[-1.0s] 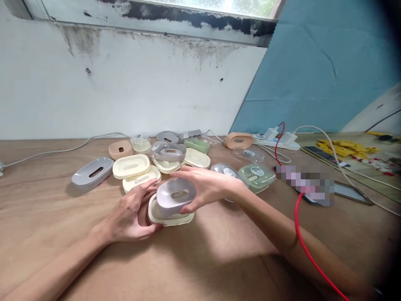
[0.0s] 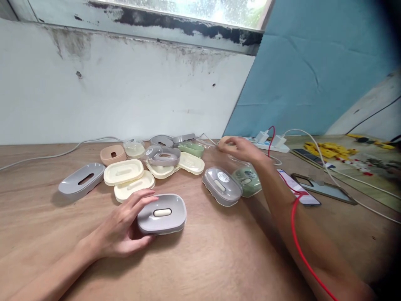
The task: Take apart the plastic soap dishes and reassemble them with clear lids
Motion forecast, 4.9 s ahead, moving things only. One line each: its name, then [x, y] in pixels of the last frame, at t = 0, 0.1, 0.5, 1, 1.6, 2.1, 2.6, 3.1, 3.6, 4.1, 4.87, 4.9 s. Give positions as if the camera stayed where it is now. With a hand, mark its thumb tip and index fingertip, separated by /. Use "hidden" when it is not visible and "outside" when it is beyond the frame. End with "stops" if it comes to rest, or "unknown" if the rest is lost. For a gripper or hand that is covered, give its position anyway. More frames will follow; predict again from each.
grey slotted soap dish tray: [162, 214] [162, 213] [163, 213] [160, 213] [161, 214] [159, 215] [184, 204] [201, 200] [202, 197] stops
clear lid with round sticker: [239, 154] [239, 154] [239, 153] [161, 208] [162, 210] [161, 212] [185, 201] [201, 198] [202, 193] stops
grey slotted soap dish tray: [164, 156] [164, 156] [164, 156] [164, 156] [164, 156] [164, 156] [164, 156] [164, 156] [164, 156] [177, 146] [167, 149] [167, 149]
left hand: [149, 231]/[159, 200] [149, 231]/[159, 200] [148, 230]/[155, 195] [152, 230]/[149, 186] [151, 228]/[150, 186] [154, 231]/[151, 187] [155, 232]/[152, 188] [154, 228]/[153, 189] [154, 225]/[153, 191] [150, 216]/[151, 190] [148, 212]/[151, 192] [147, 212]/[151, 192]

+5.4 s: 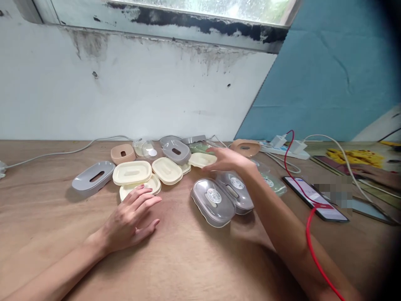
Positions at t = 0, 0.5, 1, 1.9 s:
cream soap dish base: [202, 160] [171, 207] [166, 214] [164, 214]
grey slotted soap dish tray: [175, 150] [175, 150] [175, 150] [186, 154]
left hand: [154, 216]/[162, 201] [156, 226]/[161, 196] [159, 231]/[166, 205] [159, 230]/[161, 195]
right hand: [205, 169]/[207, 153] [181, 223]/[180, 201] [183, 174]/[180, 160] [189, 170]/[187, 151]

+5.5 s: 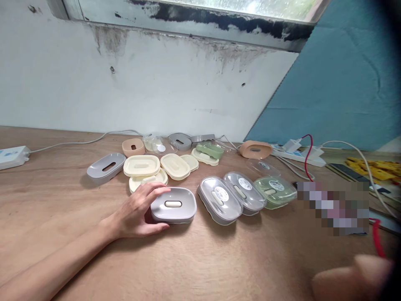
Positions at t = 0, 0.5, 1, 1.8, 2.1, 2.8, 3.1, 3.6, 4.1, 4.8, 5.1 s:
clear lid with round sticker: [157, 146] [157, 146] [170, 148] [202, 189] [190, 195] [180, 198] [177, 200] [176, 203] [177, 207] stops
left hand: [165, 222]/[171, 191] [164, 221]/[169, 189] [162, 221]/[169, 189] [163, 224]/[164, 180] [163, 223]/[164, 179] [164, 219]/[164, 180] [165, 219]/[166, 180] [165, 223]/[168, 183] [163, 226]/[172, 188] stops

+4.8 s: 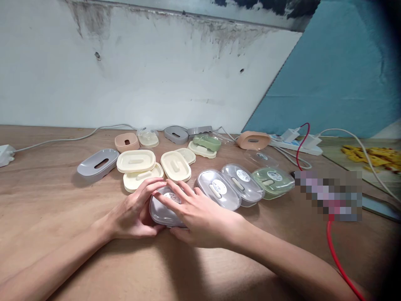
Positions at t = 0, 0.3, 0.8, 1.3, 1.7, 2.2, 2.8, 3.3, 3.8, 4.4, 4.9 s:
grey slotted soap dish tray: [169, 208] [170, 207] [169, 206] [169, 206] [169, 205] [167, 205] [199, 152] [232, 151] [236, 153] [243, 158] [243, 158]
clear lid with round sticker: [170, 204] [171, 203] [171, 202] [170, 202] [170, 201] [168, 201] [199, 149] [232, 148] [236, 151] [242, 154] [242, 154]
cream soap dish base: [143, 177] [143, 177] [143, 177] [143, 177] [143, 177] [143, 177] [145, 177] [145, 176] [145, 176] [153, 186] [154, 188]
grey slotted soap dish tray: [98, 164] [98, 164] [98, 164] [98, 164] [98, 164] [98, 164] [98, 164] [98, 164] [98, 164] [98, 164] [99, 154]
cream soap dish base: [175, 166] [175, 166] [175, 166] [175, 166] [175, 166] [175, 166] [175, 166] [175, 166] [175, 166] [178, 164] [185, 157]
left hand: [161, 222]/[168, 184] [160, 222]/[168, 185] [158, 220]/[166, 182] [158, 219]/[166, 184] [159, 220]/[166, 185] [147, 190]/[149, 171] [147, 182]/[146, 170] [149, 183]/[148, 172] [149, 184]/[147, 175] [154, 194]/[152, 176] [112, 156]/[92, 146]
right hand: [173, 228]/[155, 195] [174, 230]/[158, 193] [172, 233]/[158, 189] [172, 228]/[160, 188] [163, 231]/[159, 189] [164, 234]/[157, 189] [204, 174]/[196, 137] [232, 160]/[233, 139] unknown

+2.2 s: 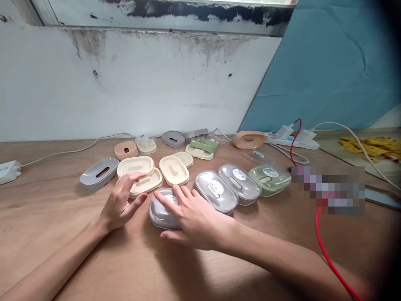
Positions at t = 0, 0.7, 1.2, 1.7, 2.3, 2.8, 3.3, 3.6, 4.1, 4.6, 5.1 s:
grey slotted soap dish tray: [168, 209] [195, 155] [229, 151] [233, 154] [239, 158] stops
clear lid with round sticker: [169, 205] [195, 152] [229, 149] [233, 151] [238, 154] stops
cream soap dish base: [145, 182] [145, 182] [145, 182] [145, 181] [153, 191] [153, 192] [153, 191] [157, 193] [160, 195] [164, 205] [173, 204]
grey slotted soap dish tray: [100, 172] [100, 172] [100, 172] [100, 172] [100, 172] [100, 163] [155, 189] [157, 192] [160, 195] [163, 206] [173, 206]
cream soap dish base: [174, 170] [174, 170] [174, 170] [174, 170] [175, 167] [182, 160] [186, 159] stops
left hand: [146, 195]/[147, 176] [146, 187]/[145, 175] [148, 188]/[147, 177] [148, 188]/[146, 180] [153, 198]/[150, 181] [113, 165]/[93, 156] [158, 203]/[152, 177] [156, 207]/[156, 178] [157, 212]/[156, 181] [155, 215]/[159, 185] [154, 139]/[145, 131]
right hand: [164, 236]/[156, 193] [198, 175]/[189, 142] [228, 160]/[228, 140] unknown

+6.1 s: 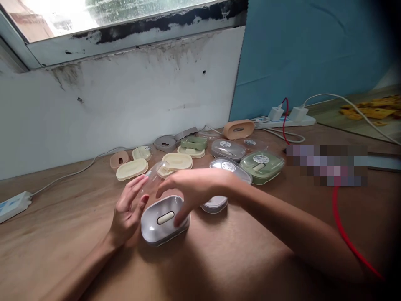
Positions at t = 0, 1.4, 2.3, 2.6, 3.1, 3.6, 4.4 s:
grey slotted soap dish tray: [165, 220] [161, 212] [161, 214] [161, 214] [163, 214] [162, 219] [157, 206]
clear lid with round sticker: [150, 178] [161, 207] [162, 209] [162, 209] [163, 209] [164, 214] [157, 202]
left hand: [145, 196]/[147, 178] [159, 229]/[151, 190] [160, 234]/[151, 191] [159, 233]/[158, 201] [156, 238]/[159, 201] [157, 239]/[160, 204] [149, 220]/[158, 202]
right hand: [174, 227]/[159, 202] [173, 225]/[165, 199] [171, 229]/[165, 200] [170, 230]/[164, 201] [173, 233]/[167, 203] [173, 241]/[168, 208] [169, 223]/[153, 187]

